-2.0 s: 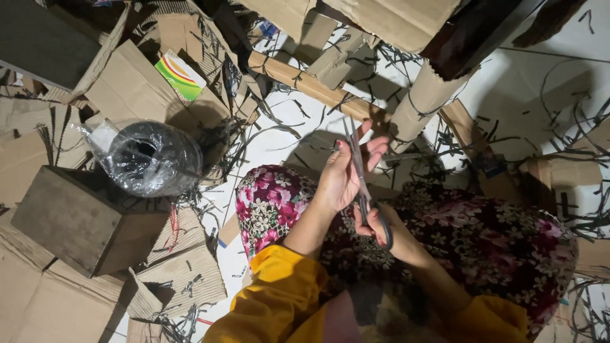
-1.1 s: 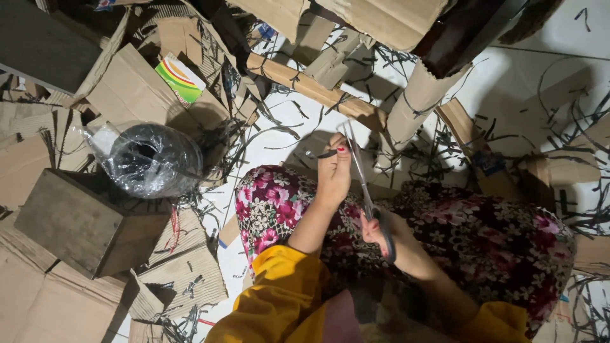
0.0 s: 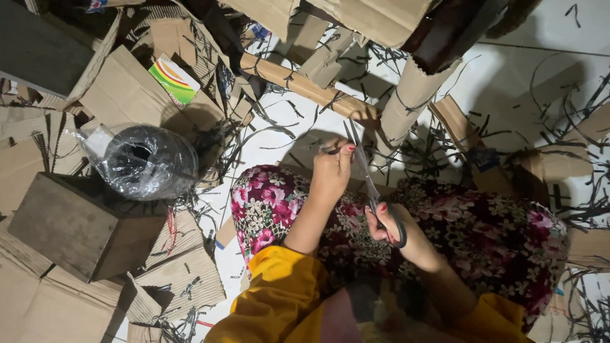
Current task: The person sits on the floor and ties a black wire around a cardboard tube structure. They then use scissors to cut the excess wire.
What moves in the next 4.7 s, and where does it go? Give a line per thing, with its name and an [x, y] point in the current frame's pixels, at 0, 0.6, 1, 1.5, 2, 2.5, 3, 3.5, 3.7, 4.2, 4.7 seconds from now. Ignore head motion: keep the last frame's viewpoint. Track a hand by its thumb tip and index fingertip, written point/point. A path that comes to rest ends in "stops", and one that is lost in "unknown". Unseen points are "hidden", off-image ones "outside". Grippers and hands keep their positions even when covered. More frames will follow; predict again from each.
black-handled scissors: [373, 191] [403, 207] [387, 200] [381, 193] [385, 201] [394, 208] [399, 209] [394, 209] [391, 210] [405, 207] [399, 214]
length of black string: [332, 151] [290, 130] [246, 145] [231, 151] [290, 159] [359, 167] [359, 165] [356, 167] [353, 164] [344, 157] [321, 135]
left hand: [352, 145]/[351, 154] [275, 125]/[294, 132] [225, 136]/[243, 147] [209, 142]/[227, 152] [342, 139]/[338, 132] [365, 176]/[375, 171] [360, 169]/[359, 183] [358, 170]/[356, 184] [352, 168]/[352, 180] [341, 157]/[350, 165] [305, 129]/[316, 125]
right hand: [376, 198]/[369, 225] [413, 224]/[403, 241] [388, 208]/[374, 226] [389, 197]/[391, 231] [377, 219]/[386, 222] [414, 257]/[399, 254] [433, 239]/[411, 260] [430, 235]/[401, 259] [416, 235]/[401, 259] [421, 237]/[404, 257] [414, 234]/[415, 266]

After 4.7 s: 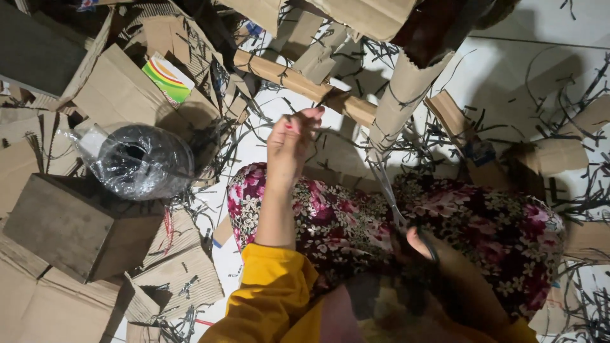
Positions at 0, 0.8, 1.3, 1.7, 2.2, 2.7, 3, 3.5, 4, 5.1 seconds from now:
black-handled scissors: [395, 207] [380, 187] [383, 202] [389, 204] [393, 202] [393, 201] [399, 199] [381, 208] [374, 204] hidden
length of black string: [315, 129] [258, 128] [345, 138] [355, 149] [363, 156] [334, 140] [316, 131] [281, 126] [267, 106] [325, 142]
left hand: [298, 123]/[309, 119] [235, 128]/[236, 130] [344, 139]/[338, 109] [355, 151]/[367, 122] [360, 159]/[367, 163] [337, 151]/[350, 148] [310, 125]/[322, 139] [258, 118]/[254, 117] [227, 105]/[220, 99] [307, 109]/[318, 113]
right hand: [410, 227]/[412, 258] [387, 197]/[391, 231] [387, 218]/[387, 234] [432, 247]/[398, 247] [423, 228]/[393, 234] [412, 225]/[401, 247] [404, 220]/[408, 241] [395, 220]/[400, 250] [383, 221]/[393, 238] [341, 159]/[342, 146]

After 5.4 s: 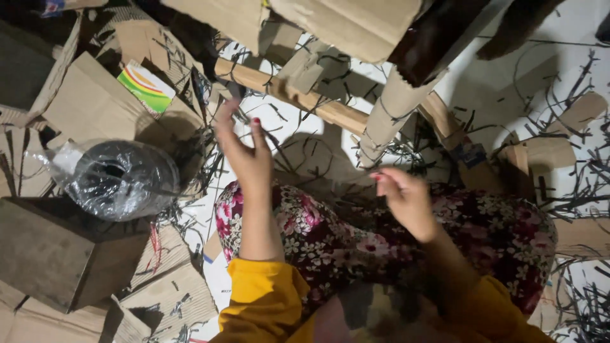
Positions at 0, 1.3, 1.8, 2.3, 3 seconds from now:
length of black string: [362, 174] [319, 160] [390, 110] [401, 51] [483, 131]
cardboard-wrapped dark wooden table: [370, 52] [285, 20] [278, 56] [300, 33] [336, 5]
right hand: [379, 179]/[375, 172] [303, 162]/[309, 137] [400, 105]/[403, 100] [413, 58]/[416, 36] [439, 124]/[444, 109]

